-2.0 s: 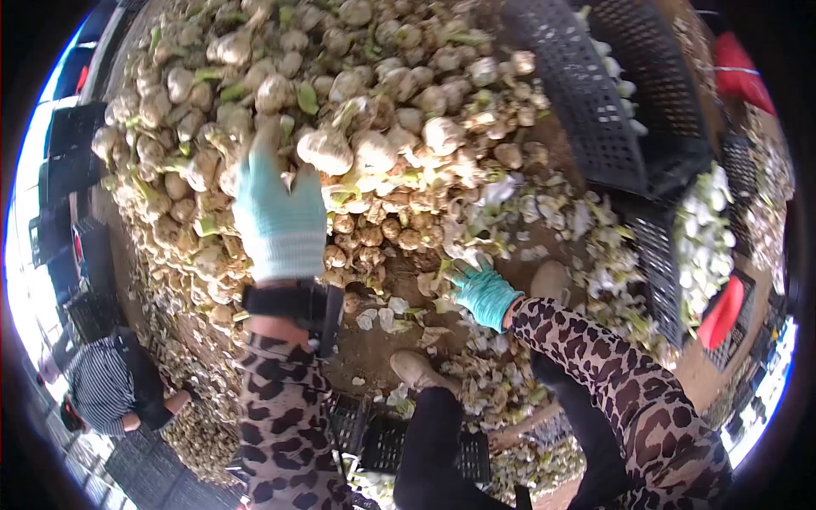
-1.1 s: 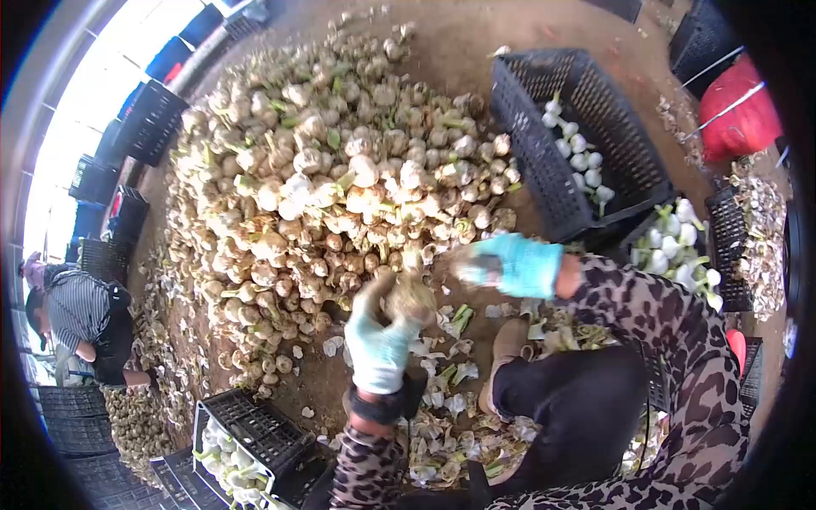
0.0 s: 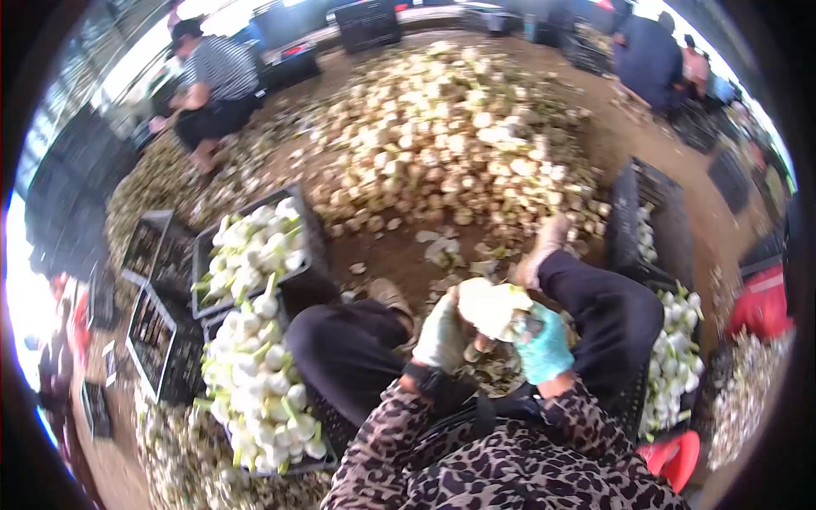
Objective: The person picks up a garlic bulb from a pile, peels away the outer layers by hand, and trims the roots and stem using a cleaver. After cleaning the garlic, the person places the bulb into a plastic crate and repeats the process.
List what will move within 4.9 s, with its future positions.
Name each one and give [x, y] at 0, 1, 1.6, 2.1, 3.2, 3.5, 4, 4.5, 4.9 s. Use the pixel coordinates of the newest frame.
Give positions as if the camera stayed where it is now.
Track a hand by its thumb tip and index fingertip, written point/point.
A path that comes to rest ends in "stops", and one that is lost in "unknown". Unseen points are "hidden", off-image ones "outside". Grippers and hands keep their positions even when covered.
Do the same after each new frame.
large garlic bulb: [491, 307] [484, 315] [480, 303] [468, 192] [413, 197] [417, 212] [397, 232] [295, 183] hidden
left hand: [449, 284]/[487, 288] [481, 321]/[478, 294] [494, 320]/[470, 277] [471, 194]/[445, 171] [399, 187]/[412, 189] [403, 200]/[411, 204] [379, 222]/[394, 219] [298, 190]/[308, 176] [352, 208]/[339, 205]
right hand: [513, 314]/[505, 302] [518, 313]/[511, 292] [506, 322]/[507, 308] [495, 225]/[511, 197] [458, 214]/[455, 211] [424, 209]/[429, 205] [416, 212]/[407, 196] [420, 235]/[415, 232] [424, 236]/[418, 230]

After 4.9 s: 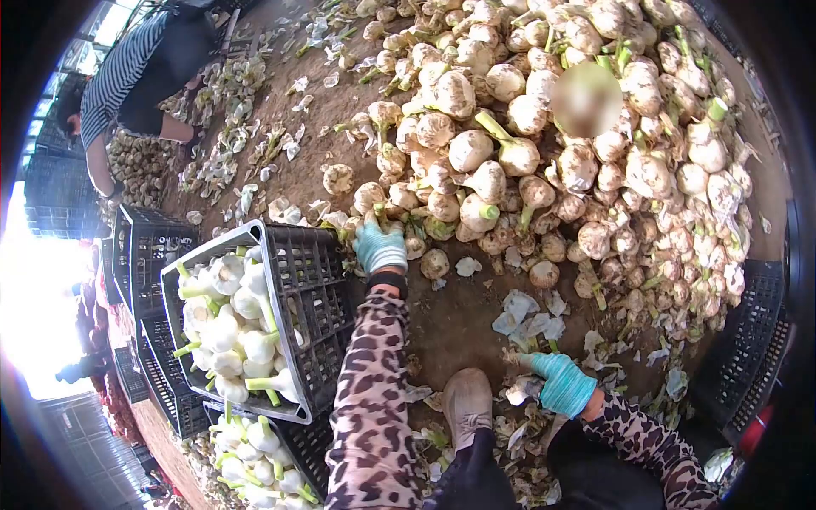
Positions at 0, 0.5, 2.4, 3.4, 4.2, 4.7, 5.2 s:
garlic bulb with short stem: [380, 224] [523, 345] [520, 401] [494, 384] [500, 384] [466, 387] hidden
left hand: [394, 228]/[369, 217] [520, 351]/[507, 317] [527, 414]/[525, 355] [480, 390]/[478, 378] [501, 388]/[493, 374] [439, 373]/[461, 364] [416, 295]/[389, 273]
right hand: [525, 381]/[517, 360] [519, 339]/[522, 333] [531, 397]/[526, 380] [556, 368]/[559, 343] [515, 395]/[518, 375] [548, 366]/[546, 339] [528, 373]/[531, 362]

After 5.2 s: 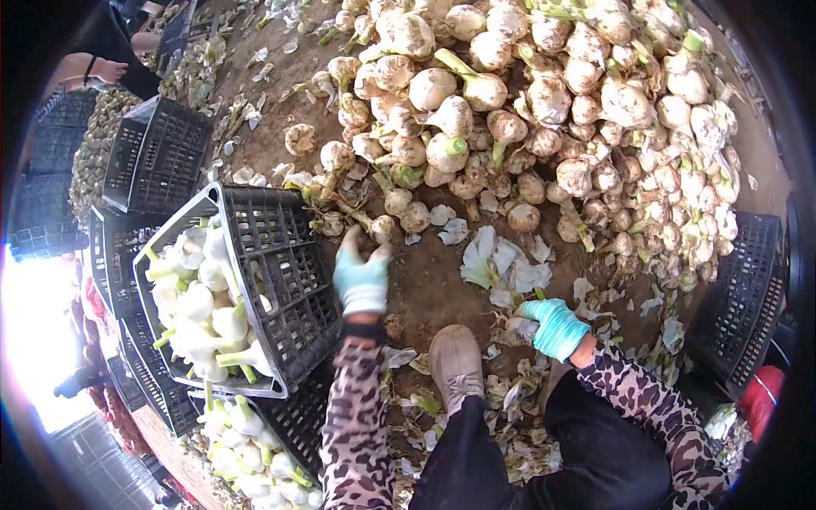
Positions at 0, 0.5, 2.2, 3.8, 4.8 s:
garlic bulb with long green stem: [383, 228] [500, 308] [497, 323] [513, 316] [509, 325]
left hand: [387, 246]/[357, 227] [504, 330]/[491, 289] [495, 327]/[509, 309] [530, 339]/[511, 298] [512, 322]/[511, 302]
right hand: [517, 323]/[519, 311] [515, 294]/[512, 297] [578, 293]/[578, 281] [545, 329]/[551, 313] [550, 316]/[549, 306]

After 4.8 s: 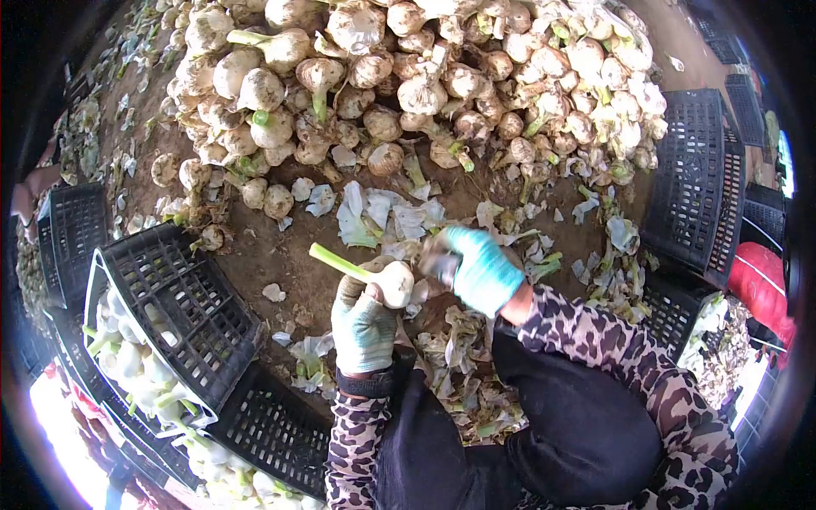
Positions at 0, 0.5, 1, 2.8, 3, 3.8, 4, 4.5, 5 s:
garlic bulb with long green stem: [393, 283] [405, 289] [624, 403] [689, 412] [682, 413] [664, 467] [662, 469] [666, 482] [643, 501]
cleaver with wooden handle: hidden hidden hidden hidden hidden hidden hidden [665, 454] [716, 397]
left hand: [376, 284]/[377, 259] [390, 287]/[387, 268] [631, 422]/[613, 369] [707, 392]/[700, 387] [705, 393]/[697, 386] [685, 456]/[678, 444] [680, 455]/[676, 446] [674, 475]/[675, 466] [662, 489]/[661, 481]
right hand: [435, 260]/[432, 249] [423, 283]/[428, 271] [616, 402]/[621, 371] [685, 385]/[691, 375] [685, 422]/[687, 416] [649, 395]/[648, 393] [632, 403]/[633, 400] [659, 469]/[652, 470] [692, 421]/[693, 411]

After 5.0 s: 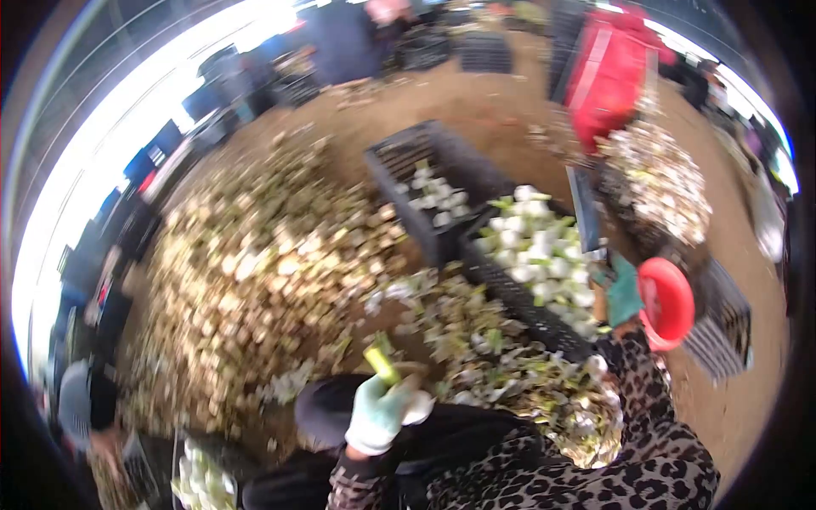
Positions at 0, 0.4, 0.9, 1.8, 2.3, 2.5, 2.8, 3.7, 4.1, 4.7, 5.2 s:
garlic bulb with long green stem: [416, 405] [375, 399] [364, 384] [330, 354] [346, 366] [319, 406] [348, 388] hidden hidden hidden hidden
cleaver with wooden handle: [585, 223] [403, 266] [358, 335] [337, 391] [362, 396] [445, 282] [599, 245] hidden hidden hidden hidden
left hand: [413, 379]/[420, 375] [371, 374]/[378, 371] [364, 371]/[363, 365] [318, 346]/[326, 350] [346, 364]/[348, 358] [297, 396]/[321, 389] [316, 370]/[345, 364] [292, 271]/[311, 265] [172, 436]/[179, 428] [263, 413]/[263, 413] [245, 396]/[241, 403]
right hand: [599, 270]/[593, 263] [434, 321]/[432, 298] [413, 358]/[405, 340] [408, 382]/[395, 362] [410, 371]/[400, 352] [470, 314]/[475, 298] [605, 286]/[605, 279] [594, 315]/[601, 314] [253, 466]/[256, 458] [316, 334]/[319, 329] [246, 369]/[253, 371]

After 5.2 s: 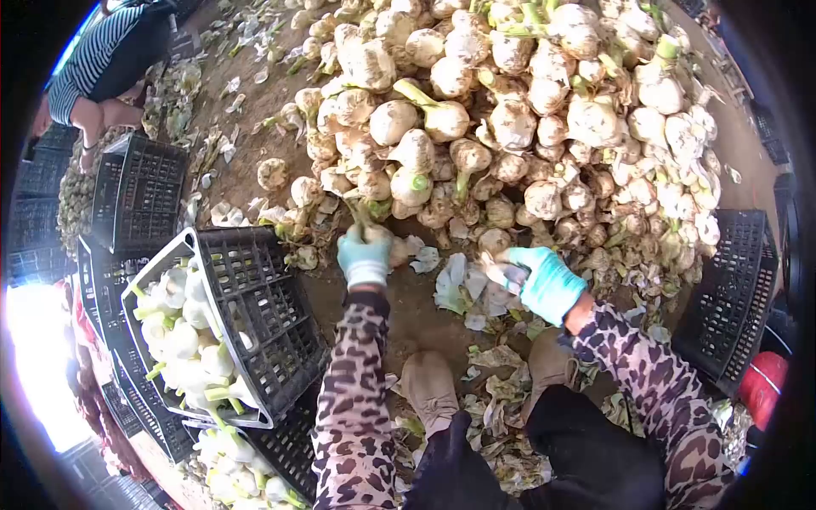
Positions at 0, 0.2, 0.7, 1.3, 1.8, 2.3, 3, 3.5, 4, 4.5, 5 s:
small garlic bulb with stem: [375, 236] [458, 298] [499, 351] [501, 366] [499, 355] [503, 362] [506, 369] [505, 371] [506, 362] [508, 356] [479, 377]
small round dirty garlic bulb: [395, 251] [424, 274] stops
left hand: [387, 234]/[363, 228] [466, 299]/[436, 266] [511, 360]/[500, 318] [494, 391]/[499, 342] [512, 377]/[494, 330] [518, 376]/[498, 326] [516, 385]/[502, 336] [512, 391]/[509, 340] [514, 377]/[506, 339] [516, 376]/[502, 333] [476, 399]/[474, 364]
right hand: [494, 273]/[494, 276] [464, 282]/[470, 281] [505, 342]/[500, 332] [535, 353]/[527, 341] [512, 351]/[515, 346] [514, 353]/[517, 344] [515, 361]/[518, 357] [520, 366]/[519, 357] [528, 351]/[531, 340] [530, 356]/[528, 351] [529, 349]/[529, 336]

